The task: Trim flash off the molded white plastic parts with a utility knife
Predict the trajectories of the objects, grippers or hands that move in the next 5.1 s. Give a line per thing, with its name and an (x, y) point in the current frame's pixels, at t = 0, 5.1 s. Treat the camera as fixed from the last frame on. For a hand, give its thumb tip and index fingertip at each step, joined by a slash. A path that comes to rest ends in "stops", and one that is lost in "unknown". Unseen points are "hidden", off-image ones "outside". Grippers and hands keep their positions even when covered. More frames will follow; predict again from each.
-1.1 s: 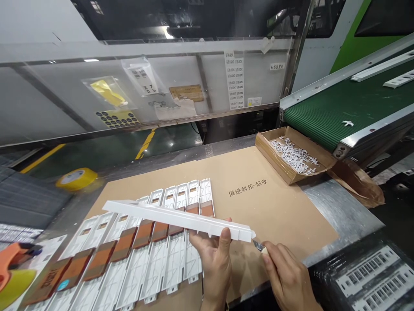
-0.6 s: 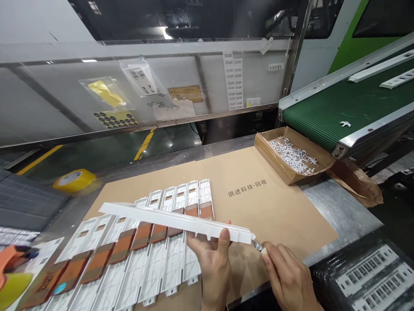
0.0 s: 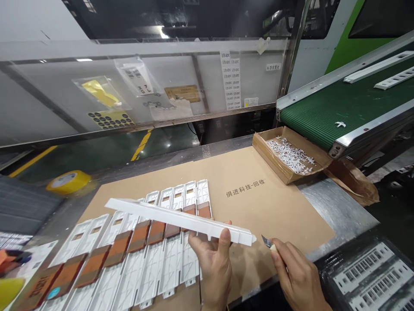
utility knife with cream handle: (274, 251) (250, 176)
right hand: (274, 254)/(269, 242) (243, 186)/(245, 188)

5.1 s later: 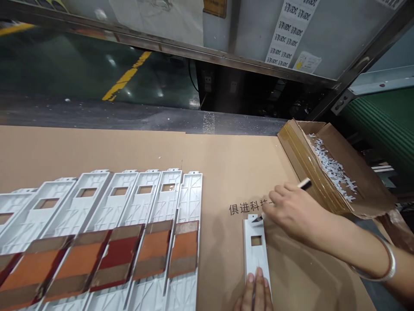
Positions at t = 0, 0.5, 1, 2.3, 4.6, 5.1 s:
utility knife with cream handle: (283, 200) (311, 249) hidden (277, 301) hidden hidden
right hand: (267, 214)/(270, 216) (300, 246)/(291, 233) unknown

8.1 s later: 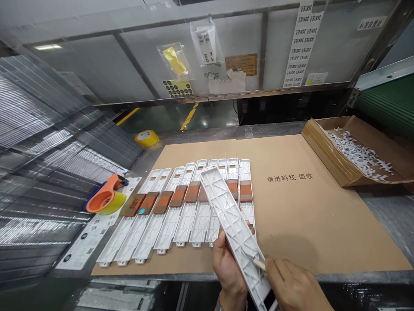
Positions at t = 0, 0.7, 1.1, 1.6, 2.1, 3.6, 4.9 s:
long white molded plastic part: (235, 236) (235, 235) (235, 237) (235, 238) (235, 237) (248, 254) outside
utility knife with cream handle: (265, 267) (264, 266) (264, 270) (264, 269) (264, 268) (282, 258) (304, 292)
left hand: (226, 231)/(234, 221) (225, 231)/(235, 225) (226, 232)/(235, 221) (226, 232)/(235, 225) (225, 233)/(236, 224) (240, 224)/(254, 217) (275, 310)/(276, 293)
right hand: (279, 274)/(265, 263) (277, 269)/(265, 261) (279, 276)/(265, 265) (280, 275)/(265, 265) (275, 273)/(264, 266) (284, 262)/(280, 265) (306, 291)/(291, 290)

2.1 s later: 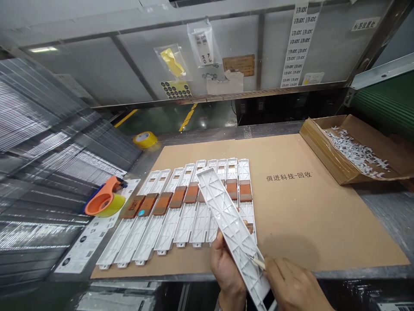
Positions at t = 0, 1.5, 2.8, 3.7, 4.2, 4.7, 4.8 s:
long white molded plastic part: (234, 236) (247, 252) outside outside outside stops
utility knife with cream handle: (264, 266) (281, 255) (303, 288) outside outside outside outside
left hand: (225, 232)/(235, 223) (239, 223)/(253, 216) (275, 306)/(275, 290) outside outside outside outside
right hand: (275, 270)/(263, 264) (283, 259)/(279, 262) (305, 287)/(290, 286) outside outside outside outside

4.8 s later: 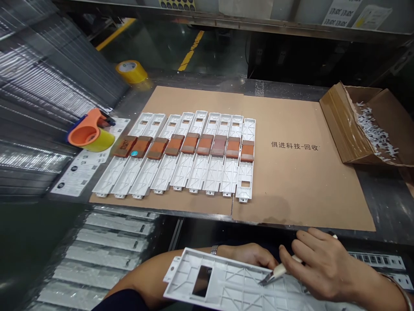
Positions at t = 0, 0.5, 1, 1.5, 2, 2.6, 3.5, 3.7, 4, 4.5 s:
long white molded plastic part: (259, 290) (259, 292) (257, 292) (257, 292) (257, 293) (257, 293) (252, 248) (240, 228) (235, 221) (240, 217)
utility knife with cream handle: (296, 260) (296, 263) (295, 261) (295, 261) (294, 261) (293, 261) (331, 190) (316, 172) (306, 181) (307, 182)
left hand: (280, 285)/(273, 286) (272, 291)/(271, 285) (272, 290)/(268, 284) (272, 289)/(269, 284) (272, 286)/(267, 284) (272, 288)/(267, 284) (263, 225)/(280, 229) (246, 199)/(264, 196) (240, 191)/(257, 187) (241, 190)/(252, 185)
right hand: (295, 257)/(281, 252) (295, 260)/(282, 256) (294, 257)/(279, 251) (293, 258)/(279, 251) (294, 258)/(278, 252) (294, 259)/(277, 251) (326, 193)/(318, 180) (319, 175)/(315, 169) (303, 182)/(301, 176) (254, 210)/(250, 219)

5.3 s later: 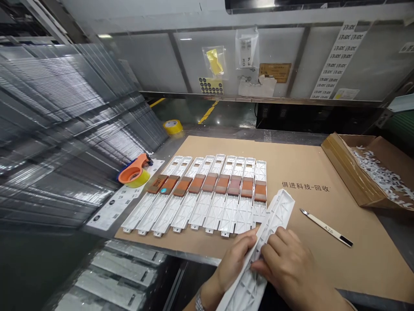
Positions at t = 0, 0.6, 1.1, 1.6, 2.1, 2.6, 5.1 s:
long white molded plastic part: (256, 263) (227, 253) (175, 221) (178, 216) (203, 208) hidden (205, 188)
orange-brown taped block: (222, 184) (222, 184) (222, 184) (222, 184) (220, 180) (211, 193) (206, 182)
long white molded plastic part: (219, 196) (219, 196) (219, 196) (219, 196) (219, 196) (219, 196) (253, 214)
left hand: (259, 234)/(276, 234) (234, 225)/(248, 219) (156, 236)/(197, 227) (174, 209)/(192, 203) (202, 195)/(212, 197) unknown
right hand: (255, 255)/(264, 261) (267, 227)/(258, 224) (221, 248)/(220, 218) (220, 197)/(221, 182) (218, 185)/(222, 180) (214, 208)/(207, 177) (295, 196)/(293, 176)

